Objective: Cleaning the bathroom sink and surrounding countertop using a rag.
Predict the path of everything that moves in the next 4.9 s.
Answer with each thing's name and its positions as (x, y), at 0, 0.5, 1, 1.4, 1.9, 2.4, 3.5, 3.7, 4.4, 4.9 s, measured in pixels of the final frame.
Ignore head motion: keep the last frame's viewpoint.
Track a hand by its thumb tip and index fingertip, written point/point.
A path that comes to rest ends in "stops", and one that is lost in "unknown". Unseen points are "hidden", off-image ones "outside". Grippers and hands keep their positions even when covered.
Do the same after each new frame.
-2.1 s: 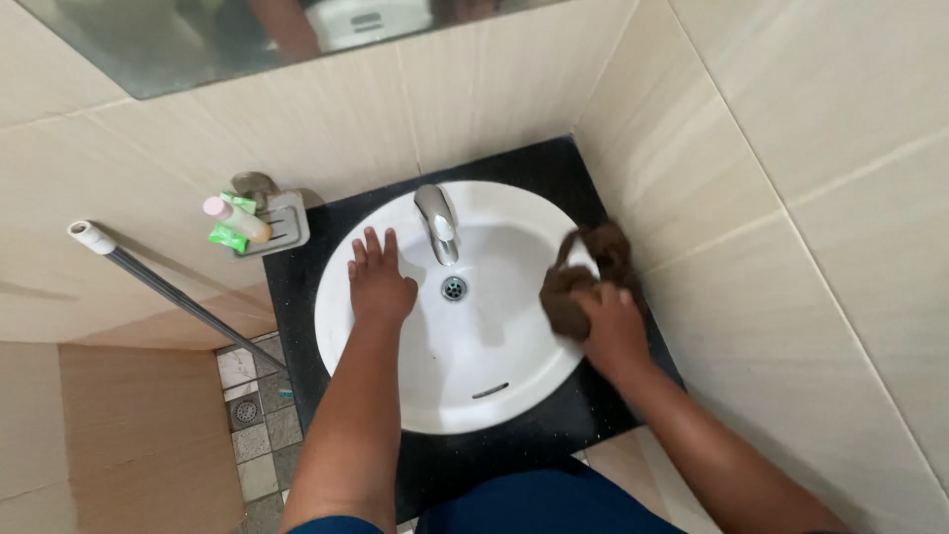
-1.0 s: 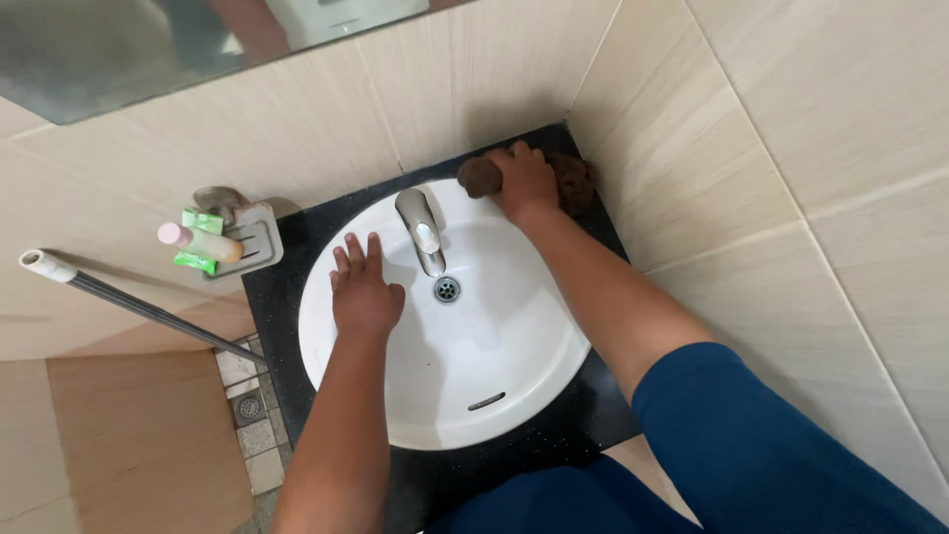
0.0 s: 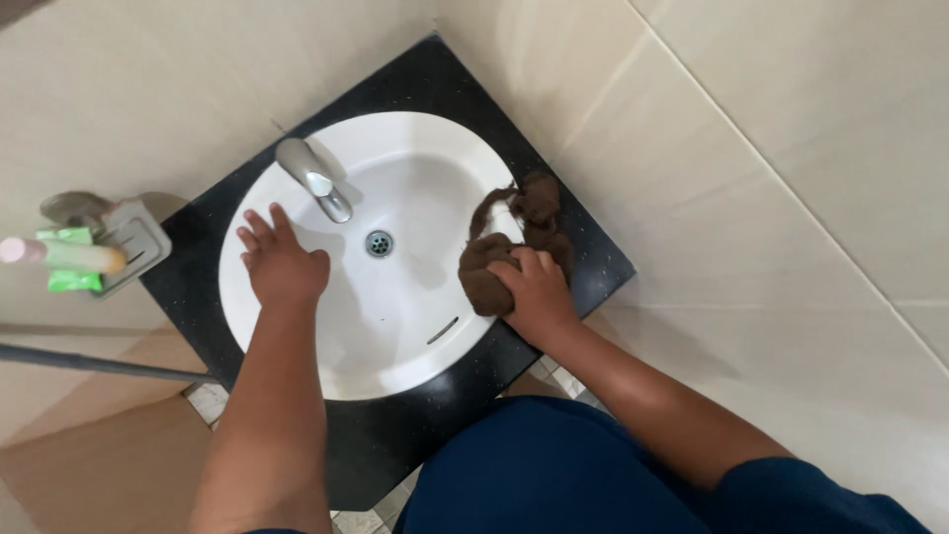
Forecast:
brown rag: (507, 249) (510, 247) (445, 151) (367, 122) (428, 156) (502, 223) (481, 220) (480, 241) (459, 278) (484, 201)
left hand: (313, 256)/(272, 211) (314, 259)/(271, 216) (316, 264)/(272, 222) (312, 265)/(278, 224) (316, 266)/(276, 224) (322, 257)/(277, 209) (312, 263)/(271, 225) (309, 263)/(272, 228) (308, 257)/(276, 226) (320, 268)/(284, 245)
right hand: (508, 303)/(490, 267) (501, 290)/(492, 256) (442, 174)/(423, 140) (355, 160)/(328, 124) (443, 212)/(422, 191) (491, 280)/(481, 246) (426, 233)/(421, 224) (418, 279)/(422, 276) (477, 311)/(459, 297) (515, 222)/(488, 187)

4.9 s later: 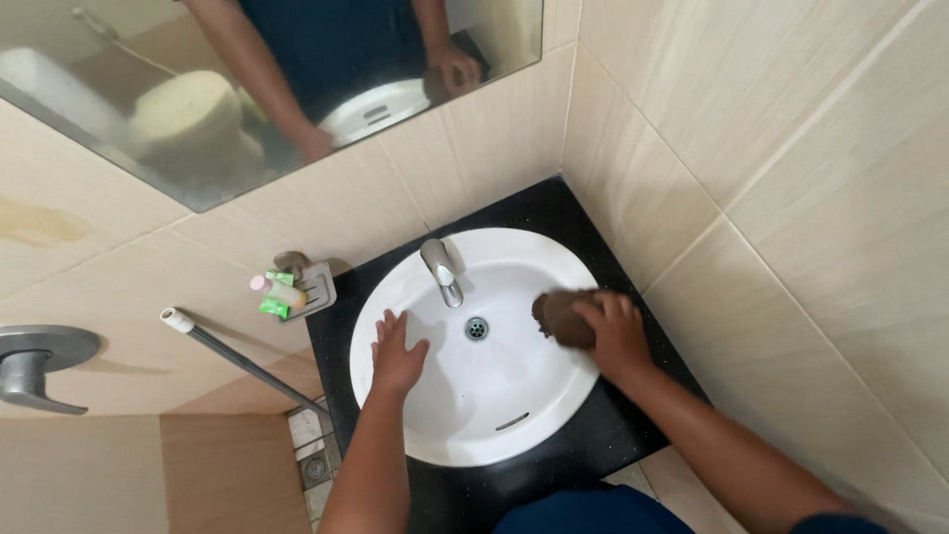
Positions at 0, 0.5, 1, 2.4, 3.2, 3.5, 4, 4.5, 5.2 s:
brown rag: (569, 317) (503, 237) (513, 266) (550, 283) (557, 434) outside (613, 417) (612, 480) outside
left hand: (425, 339)/(403, 314) (398, 370)/(377, 334) (393, 368)/(374, 334) (397, 359)/(377, 321) (483, 420)/(485, 388) (491, 486)/(493, 456) (524, 518)/(494, 478) outside/(511, 495) outside
right hand: (593, 342)/(576, 306) (508, 247)/(501, 208) (515, 291)/(511, 258) (566, 298)/(562, 265) (587, 472)/(578, 430) outside/(570, 506) (583, 457)/(582, 414) (597, 533)/(582, 487) outside

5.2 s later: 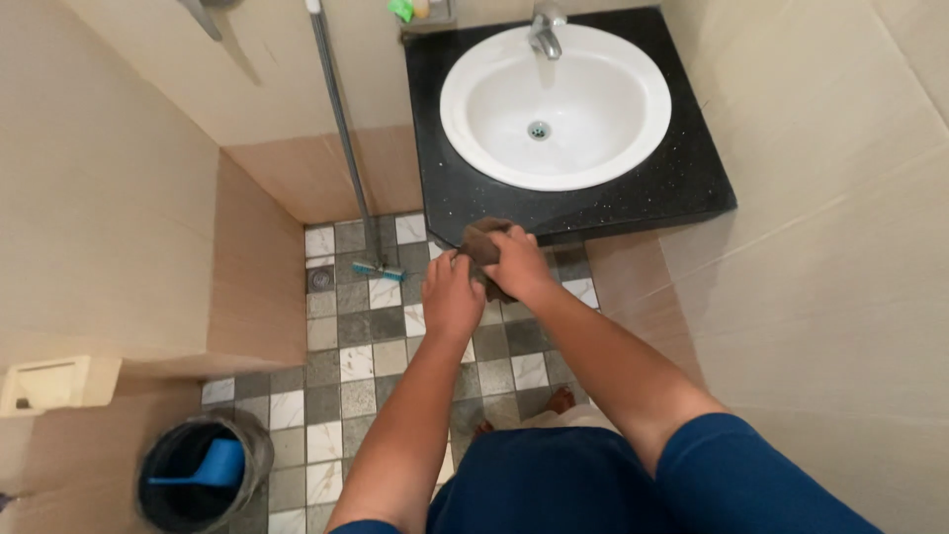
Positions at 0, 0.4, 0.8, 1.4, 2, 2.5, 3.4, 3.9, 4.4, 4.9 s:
brown rag: (485, 252) (600, 205) (567, 203) (447, 271) (565, 171) (526, 163) (460, 83) (458, 116) (550, 140) (606, 113)
left hand: (474, 284)/(468, 267) (461, 256)/(455, 240) (424, 240)/(418, 222) (401, 244)/(396, 227) (469, 193)/(459, 174) (441, 177)/(431, 154) (412, 133)/(414, 114) (431, 143)/(418, 116) (443, 149)/(435, 127) (461, 154)/(451, 136)
right hand: (487, 268)/(489, 240) (609, 188)/(621, 158) (540, 225)/(550, 192) (429, 309)/(423, 280) (533, 198)/(521, 172) (471, 174)/(465, 143) (454, 72)/(454, 50) (453, 143)/(444, 114) (575, 167)/(556, 151) (597, 156)/(599, 129)

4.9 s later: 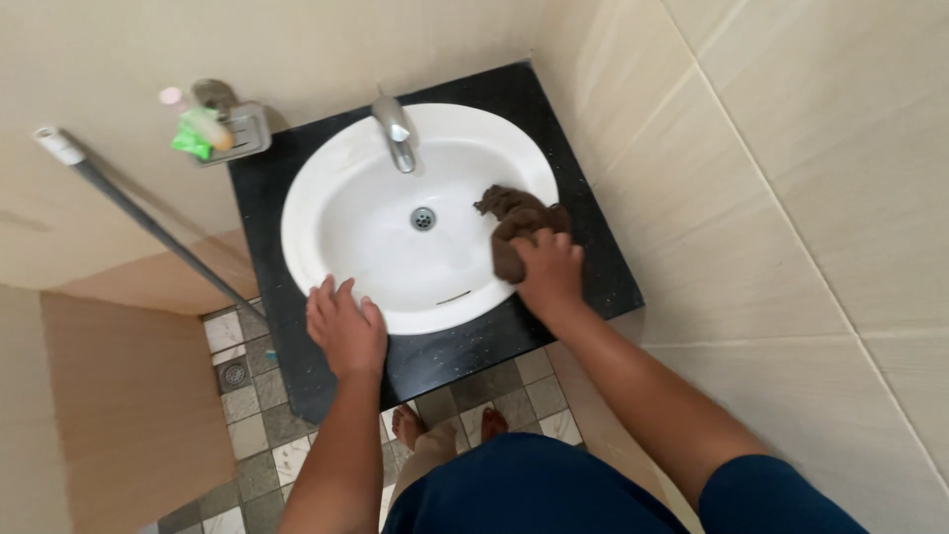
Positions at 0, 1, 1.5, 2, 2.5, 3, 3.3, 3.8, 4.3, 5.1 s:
brown rag: (520, 227) (488, 115) (506, 169) (531, 232) (526, 218) (494, 115) (500, 141) (539, 227) (530, 162) (514, 153)
left hand: (365, 303)/(350, 283) (367, 292)/(356, 272) (366, 295)/(355, 274) (414, 276)/(402, 247) (474, 277)/(470, 257) (472, 275)/(463, 235) stops
right hand: (519, 276)/(516, 247) (499, 129)/(497, 100) (520, 220)/(523, 184) (528, 282)/(527, 246) (536, 267)/(531, 226) (500, 133)/(500, 95) (518, 185)/(519, 152) (537, 292)/(530, 255) (525, 200)/(519, 168) (513, 218)/(503, 194)

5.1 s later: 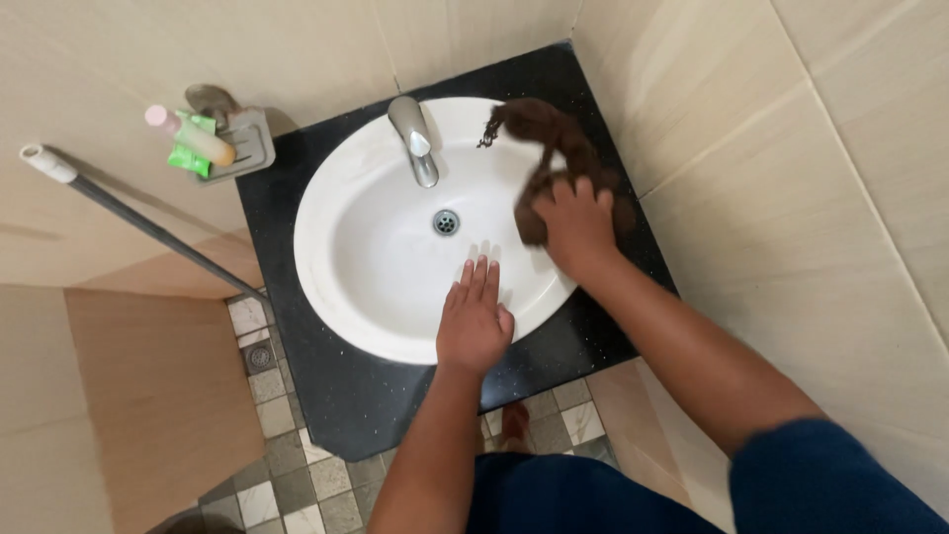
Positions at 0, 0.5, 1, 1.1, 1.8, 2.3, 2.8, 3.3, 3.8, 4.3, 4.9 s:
brown rag: (558, 166) (563, 255) (532, 115) (496, 111) (513, 102) (585, 226) (582, 248) (554, 109) (547, 85) (530, 188) (523, 308)
left hand: (502, 310)/(495, 266) (499, 310)/(491, 267) (503, 313)/(498, 268) (503, 313)/(498, 269) (499, 314)/(493, 267) (499, 308)/(492, 265) (501, 310)/(494, 268) (507, 315)/(503, 271) (503, 319)/(500, 271) (492, 314)/(486, 292) (463, 345)/(446, 315)
right hand: (553, 240)/(543, 212) (558, 330)/(548, 283) (536, 135)/(536, 104) (488, 136)/(487, 101) (532, 141)/(532, 112) (573, 299)/(564, 263) (564, 310)/(555, 269) (524, 120)/(530, 90) (530, 93)/(528, 95) (510, 258)/(512, 258) (516, 344)/(500, 317)

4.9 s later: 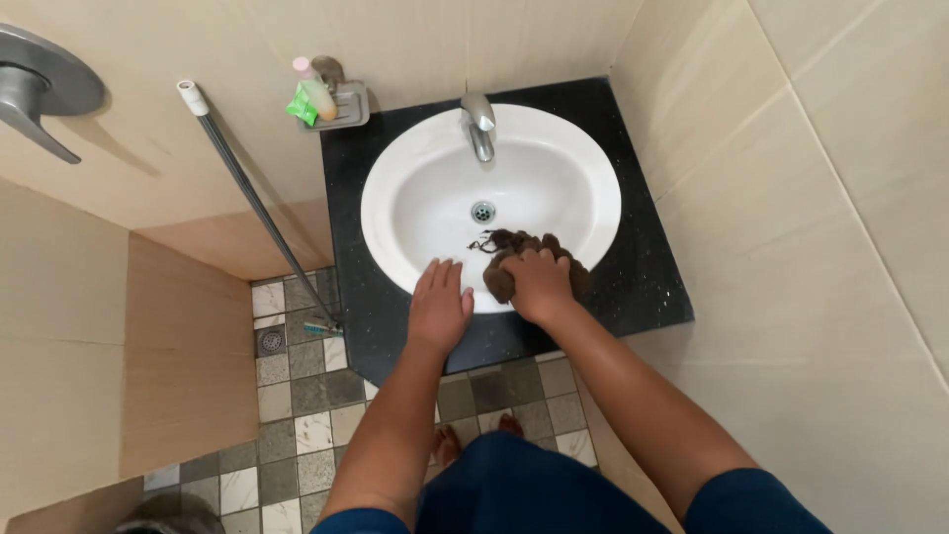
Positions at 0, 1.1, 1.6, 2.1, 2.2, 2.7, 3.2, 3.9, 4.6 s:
brown rag: (528, 263) (464, 241) (421, 198) (420, 193) (413, 203) (462, 250) (524, 182) (465, 210) (464, 252)
left hand: (471, 291)/(459, 266) (394, 238)/(383, 207) (391, 228)/(373, 191) (386, 228)/(373, 193) (383, 226)/(374, 191) (377, 233)/(376, 196) stops
right hand: (518, 291)/(507, 269) (416, 251)/(423, 238) (414, 155)/(431, 175) (407, 177)/(434, 173) (393, 204)/(415, 182) (476, 281)/(465, 262) (531, 160)/(554, 160) (447, 235)/(438, 228) (441, 271)/(439, 257)

